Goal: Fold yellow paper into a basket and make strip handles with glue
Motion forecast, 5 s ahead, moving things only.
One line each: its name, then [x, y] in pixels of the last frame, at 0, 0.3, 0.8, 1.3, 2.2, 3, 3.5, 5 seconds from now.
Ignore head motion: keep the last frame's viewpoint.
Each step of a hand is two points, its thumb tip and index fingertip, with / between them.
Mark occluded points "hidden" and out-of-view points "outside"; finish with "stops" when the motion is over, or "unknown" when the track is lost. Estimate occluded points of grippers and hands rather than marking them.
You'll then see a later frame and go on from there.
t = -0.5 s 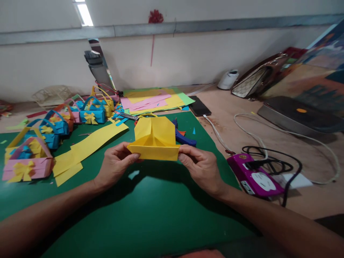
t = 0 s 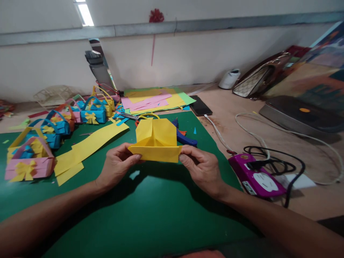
left hand: [142, 155]/[140, 151] [141, 154]/[140, 151] [134, 149]/[139, 158] [137, 152]/[140, 156] [138, 151]/[136, 159] [139, 151]/[135, 157] [141, 154]/[134, 157] [142, 156]/[142, 159]
right hand: [179, 153]/[173, 155] [180, 152]/[178, 155] [181, 149]/[179, 151] [182, 149]/[180, 153] [182, 149]/[182, 157] [182, 148]/[182, 156] [182, 149]/[181, 156] [177, 153]/[177, 157]

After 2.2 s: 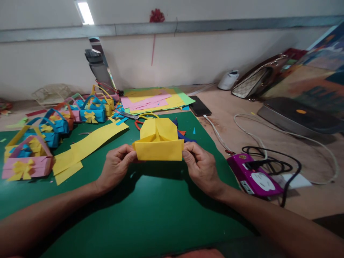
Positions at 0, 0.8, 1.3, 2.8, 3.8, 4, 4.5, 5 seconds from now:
folded yellow paper: [159, 140] [159, 139] [159, 140] [158, 146] stops
right hand: [182, 149]/[182, 156] [183, 148]/[182, 156] [182, 148]/[181, 156] [177, 153]/[178, 156] [176, 152]/[183, 162] stops

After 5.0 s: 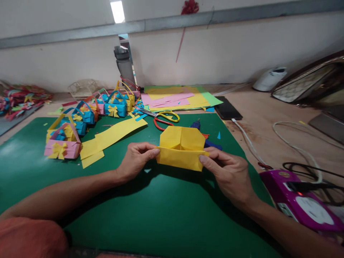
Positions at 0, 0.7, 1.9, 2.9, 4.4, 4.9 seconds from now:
folded yellow paper: [182, 148] [182, 151] [180, 153] [177, 165] [171, 170] [171, 173]
left hand: [160, 150]/[160, 153] [160, 152]/[160, 156] [162, 154]/[158, 145] [175, 168]/[174, 164] [166, 168]/[168, 165] [156, 163]/[165, 163]
right hand: [198, 155]/[202, 162] [199, 157]/[205, 166] [196, 157]/[206, 149] [185, 172]/[182, 162] [173, 168]/[169, 162] [185, 167]/[176, 165]

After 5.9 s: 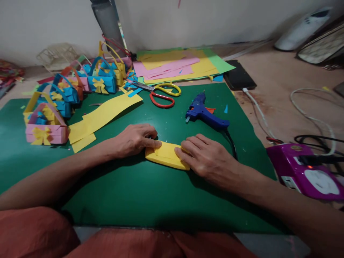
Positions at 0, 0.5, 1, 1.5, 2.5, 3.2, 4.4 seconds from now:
left hand: [153, 140]/[160, 145] [151, 140]/[157, 146] [160, 147]/[153, 148] [158, 151]/[165, 146] [151, 154]/[155, 149] [142, 152]/[154, 149] [149, 153]/[154, 151]
right hand: [185, 153]/[178, 150] [193, 159]/[181, 156] [183, 153]/[180, 156] [185, 155]/[172, 150] [182, 150]/[164, 145] [169, 142]/[156, 142] [226, 147]/[196, 144]

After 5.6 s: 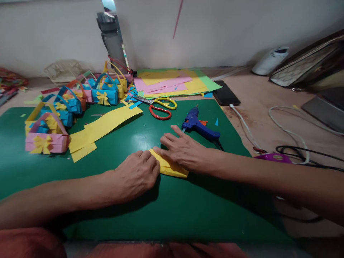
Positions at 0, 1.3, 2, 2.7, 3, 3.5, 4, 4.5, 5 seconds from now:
left hand: [152, 168]/[154, 167] [152, 169]/[154, 169] [152, 169]/[154, 170] [154, 169]/[155, 168] [153, 170]/[154, 170] [152, 169]/[153, 169] [151, 169]/[153, 168] [154, 158]/[153, 159] [156, 150]/[157, 145]
right hand: [167, 153]/[160, 152] [159, 150]/[165, 153] [162, 153]/[169, 154] [186, 160]/[191, 160] [190, 162]/[195, 161] [187, 155]/[171, 152] [163, 150]/[149, 148] [180, 166]/[175, 160] [176, 170]/[178, 164]

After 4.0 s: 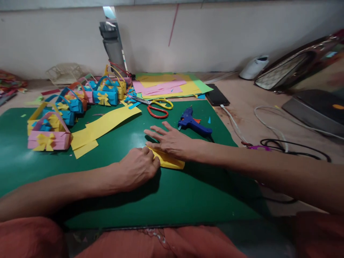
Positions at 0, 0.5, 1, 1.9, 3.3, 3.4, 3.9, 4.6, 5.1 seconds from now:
folded yellow paper: [166, 159] [166, 157] [165, 156] [164, 155] [169, 160] [167, 156] [174, 139] [163, 135] [169, 140]
left hand: [151, 163]/[153, 163] [153, 153]/[152, 154] [155, 145]/[156, 142] [158, 153]/[162, 143] [166, 168]/[165, 165] [164, 163]/[164, 161] [151, 127]/[150, 118] [160, 140]/[162, 136] [163, 147]/[167, 139]
right hand: [161, 146]/[148, 145] [177, 159]/[173, 154] [174, 163]/[175, 158] [169, 153]/[168, 140] [169, 177]/[167, 155] [169, 173]/[167, 153] [191, 148]/[178, 144] [183, 135]/[181, 122] [178, 141]/[179, 124]

